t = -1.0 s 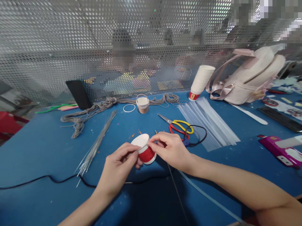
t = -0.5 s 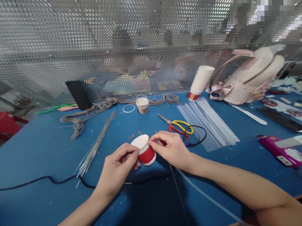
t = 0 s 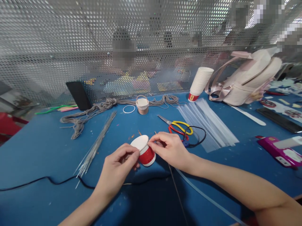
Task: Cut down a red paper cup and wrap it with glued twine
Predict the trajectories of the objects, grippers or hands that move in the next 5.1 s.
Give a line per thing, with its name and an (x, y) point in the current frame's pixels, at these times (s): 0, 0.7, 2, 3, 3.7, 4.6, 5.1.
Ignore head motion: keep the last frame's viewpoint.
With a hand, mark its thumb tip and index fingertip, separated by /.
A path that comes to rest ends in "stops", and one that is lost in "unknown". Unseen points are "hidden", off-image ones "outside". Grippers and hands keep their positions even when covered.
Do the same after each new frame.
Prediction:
cut-down red paper cup: (145, 152) (144, 152) (145, 159) (144, 156) (143, 155) (142, 150) (142, 148)
thin metal wire: (171, 172) (171, 174) (169, 180) (166, 176) (167, 177) (168, 181) (167, 178)
right hand: (150, 143)/(148, 146) (149, 148)/(144, 149) (145, 151)/(143, 154) (146, 147)/(146, 151) (147, 148)/(147, 154) (148, 151)/(147, 158) (147, 151)/(147, 157)

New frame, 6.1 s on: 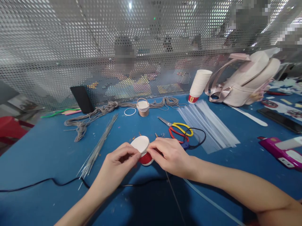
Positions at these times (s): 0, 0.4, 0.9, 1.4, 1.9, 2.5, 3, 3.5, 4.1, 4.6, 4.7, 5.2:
cut-down red paper cup: (143, 151) (142, 148) (147, 159) (147, 164) (149, 163) (144, 148) (146, 146) (142, 142) (140, 144) stops
thin metal wire: (168, 177) (160, 180) (147, 181) (145, 187) (147, 185) (147, 177) (150, 176) (160, 182) (153, 178) (152, 174) (151, 174) (148, 177)
blue hot glue gun: (184, 145) (184, 145) (184, 145) (184, 145) (184, 145) (184, 145) (184, 145) (184, 145) (184, 145) (184, 145) (184, 145) (162, 153)
left hand: (140, 155)/(142, 160) (139, 153)/(139, 159) (134, 152)/(133, 160) (137, 150)/(134, 157) (139, 151)/(136, 159) (134, 143)/(134, 149) (137, 151)/(138, 147) (140, 152)/(141, 147) (141, 149)/(141, 147) (140, 151)/(140, 146) (139, 151)/(139, 145) (143, 150)/(136, 152)
right hand: (149, 149)/(148, 155) (145, 159)/(147, 164) (149, 138)/(144, 139) (146, 145)/(151, 146) (147, 142)/(152, 148) (166, 145)/(164, 145) (165, 154)/(163, 153) (142, 154)/(146, 155) (144, 156)/(143, 155) (170, 146)/(167, 144) (175, 153)/(165, 147) (173, 153)/(162, 145)

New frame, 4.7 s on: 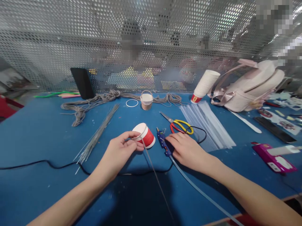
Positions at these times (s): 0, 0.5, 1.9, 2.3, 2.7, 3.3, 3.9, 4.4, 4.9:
cut-down red paper cup: (144, 136) (144, 137) (141, 133) (140, 132) (139, 132) (136, 132) (142, 132) stops
thin metal wire: (151, 164) (149, 167) (156, 172) (155, 170) (157, 171) (155, 175) (150, 162) stops
blue hot glue gun: (164, 144) (164, 145) (155, 137) (155, 137) (154, 140) (150, 147) (166, 155) stops
left hand: (141, 142)/(141, 136) (145, 141)/(137, 142) (143, 137)/(135, 138) (145, 139)/(139, 139) (145, 140)/(141, 139) (144, 142)/(144, 142) (142, 135)/(140, 137) (142, 138)/(141, 139) (143, 138)/(142, 139)
right hand: (174, 148)/(165, 141) (172, 148)/(162, 139) (144, 147)/(155, 121) (147, 145)/(155, 121) (147, 149)/(152, 124) (144, 156)/(147, 129) (161, 161)/(160, 147) (161, 163)/(158, 149) (161, 162)/(158, 149)

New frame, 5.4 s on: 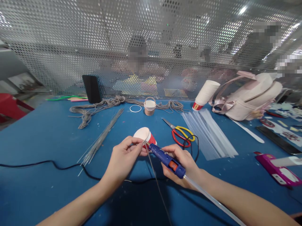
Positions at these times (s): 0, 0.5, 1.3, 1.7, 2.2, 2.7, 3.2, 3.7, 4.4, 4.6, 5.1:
cut-down red paper cup: (145, 137) (147, 140) (139, 133) (138, 130) (140, 134) (141, 135) (141, 135) (142, 135) stops
thin metal wire: (153, 168) (152, 168) (147, 163) (148, 164) (162, 171) stops
blue hot glue gun: (167, 161) (172, 158) (159, 149) (182, 150) stops
left hand: (146, 143)/(145, 143) (145, 141)/(143, 143) (138, 137)/(138, 138) (138, 139)/(140, 140) (143, 143)/(145, 142) (145, 142)/(145, 143) (144, 143)/(144, 146) (145, 143)/(144, 145) (145, 144)/(143, 147) (144, 143)/(143, 147) (145, 142)/(143, 144)
right hand: (164, 168)/(161, 153) (167, 161)/(167, 145) (159, 146)/(154, 143) (135, 151)/(141, 145) (147, 143)/(144, 147) (148, 141)/(147, 145) (147, 143)/(146, 147) stops

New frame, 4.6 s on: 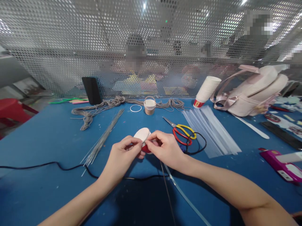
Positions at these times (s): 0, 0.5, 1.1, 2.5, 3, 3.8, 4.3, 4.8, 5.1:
cut-down red paper cup: (143, 137) (143, 137) (146, 136) (144, 143) (147, 144) stops
thin metal wire: (162, 169) (163, 170) (151, 168) (147, 172) (148, 176) stops
blue hot glue gun: (183, 149) (183, 149) (183, 149) (179, 152) (169, 166) (167, 167) (168, 169) stops
left hand: (145, 143)/(144, 146) (146, 142)/(144, 143) (142, 138)/(142, 140) (136, 141)/(139, 144) (142, 145)/(142, 150) (142, 150)/(141, 150) (143, 152)/(142, 151) stops
right hand: (147, 143)/(147, 146) (148, 143)/(148, 147) (149, 161)/(147, 158) (172, 157)/(173, 158) (166, 173)/(165, 169) (164, 174)/(164, 168) (165, 175)/(166, 170) (166, 175)/(167, 170) (167, 172)/(166, 170)

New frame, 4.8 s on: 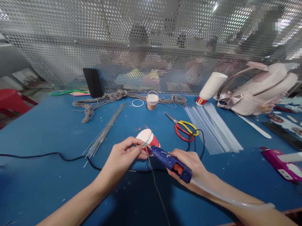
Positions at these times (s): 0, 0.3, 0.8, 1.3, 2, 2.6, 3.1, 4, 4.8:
cut-down red paper cup: (148, 139) (148, 140) (148, 141) (149, 142) (149, 145) (149, 146) (149, 146) (151, 148) (142, 138)
thin metal wire: (152, 170) (152, 170) (152, 170) (152, 172) (152, 173) (151, 173) (150, 172) (150, 173) (143, 164)
blue hot glue gun: (171, 163) (170, 164) (172, 162) (172, 165) (174, 164) (175, 164) (178, 155) (179, 157) (159, 126)
left hand: (146, 146)/(145, 146) (145, 146)/(144, 146) (146, 146)/(144, 145) (146, 145)/(145, 146) (146, 147)/(145, 147) (144, 147)/(147, 148) (143, 146)/(145, 148) (143, 148)/(145, 148) (135, 138)/(134, 137)
right hand: (168, 168)/(169, 164) (169, 166)/(169, 164) (168, 165)/(168, 161) (169, 168)/(169, 165) (170, 169)/(173, 166) (172, 170)/(173, 166) (173, 158)/(179, 163) (173, 159)/(179, 164) (165, 128)/(162, 126)

